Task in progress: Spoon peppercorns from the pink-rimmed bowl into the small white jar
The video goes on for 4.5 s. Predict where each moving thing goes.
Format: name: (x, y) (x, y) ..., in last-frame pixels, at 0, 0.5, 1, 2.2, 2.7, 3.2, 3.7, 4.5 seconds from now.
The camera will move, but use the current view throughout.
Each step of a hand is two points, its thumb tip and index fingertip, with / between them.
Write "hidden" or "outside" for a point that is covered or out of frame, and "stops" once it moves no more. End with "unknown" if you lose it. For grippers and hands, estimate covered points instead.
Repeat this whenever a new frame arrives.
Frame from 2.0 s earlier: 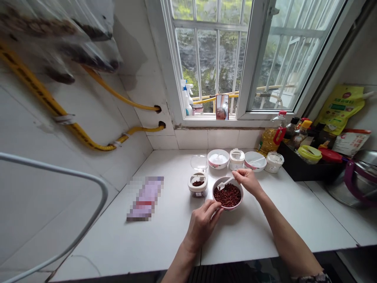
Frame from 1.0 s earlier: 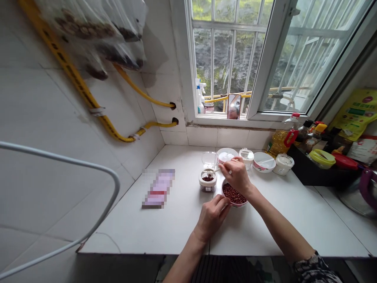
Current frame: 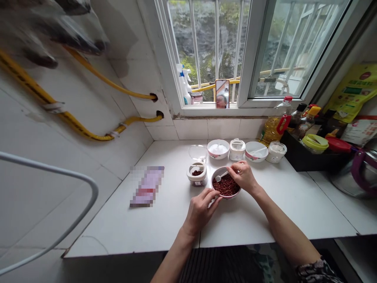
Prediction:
right hand: (226, 166)/(233, 176) (225, 167)/(232, 177) (226, 168)/(235, 178) (230, 166)/(236, 176) (227, 168)/(234, 178) (226, 170)/(235, 180) (229, 167)/(239, 176) (233, 162)/(240, 173)

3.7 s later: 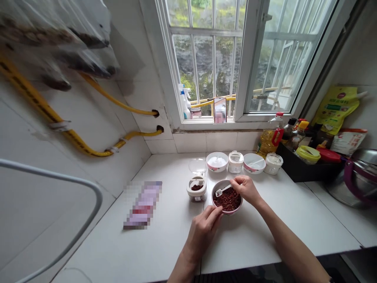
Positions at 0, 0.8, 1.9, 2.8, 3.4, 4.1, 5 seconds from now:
small white plastic spoon: (224, 189) (226, 185) (226, 179) (227, 190) (224, 192) (226, 188) (216, 174)
right hand: (230, 180)/(239, 189) (234, 175)/(240, 186) (233, 170)/(239, 183) (230, 181)/(239, 190) (228, 182)/(239, 192) (231, 179)/(240, 190) (225, 165)/(230, 179)

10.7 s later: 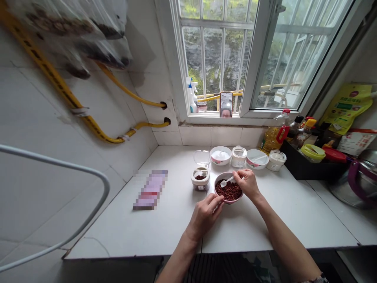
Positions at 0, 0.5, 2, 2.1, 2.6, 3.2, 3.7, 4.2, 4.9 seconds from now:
small white plastic spoon: (227, 181) (226, 180) (229, 175) (229, 171) (210, 167) (226, 183) (226, 181) (226, 179) (209, 169)
right hand: (232, 171)/(238, 183) (232, 170)/(239, 183) (237, 166)/(242, 179) (237, 162)/(239, 175) (216, 161)/(220, 172) (228, 173)/(240, 183) (230, 171)/(238, 181) (231, 169)/(239, 180) (215, 166)/(218, 176)

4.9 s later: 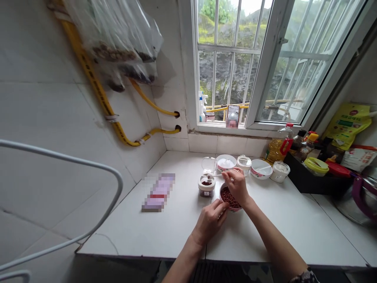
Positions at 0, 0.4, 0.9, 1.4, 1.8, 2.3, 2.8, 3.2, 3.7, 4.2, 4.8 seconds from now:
small white plastic spoon: (216, 175) (234, 179) (232, 185) (231, 186) (233, 184) (234, 184) (231, 187) (230, 187) (231, 187) (230, 188) (221, 174)
right hand: (222, 173)/(223, 182) (239, 173)/(244, 185) (236, 177)/(244, 189) (236, 178)/(242, 189) (239, 176)/(244, 187) (240, 176)/(245, 187) (235, 179)/(244, 189) (236, 178)/(242, 189) (236, 178)/(244, 188) (235, 179)/(242, 190) (228, 170)/(229, 182)

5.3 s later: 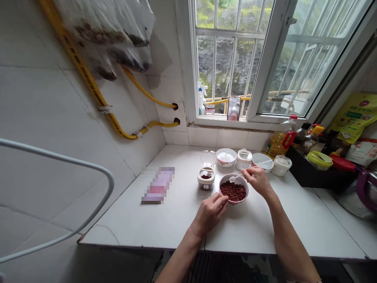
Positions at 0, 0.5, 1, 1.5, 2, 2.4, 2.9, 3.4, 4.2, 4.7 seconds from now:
small white plastic spoon: (237, 177) (233, 180) (231, 180) (229, 181) (230, 180) (223, 168) (227, 169) (232, 179) stops
right hand: (240, 169)/(248, 181) (238, 173)/(246, 183) (235, 173)/(244, 183) (234, 173)/(242, 184) (236, 172)/(242, 183) (231, 161)/(235, 175) (234, 166)/(238, 177) (235, 172)/(241, 183) (233, 173)/(241, 184) (236, 172)/(244, 182)

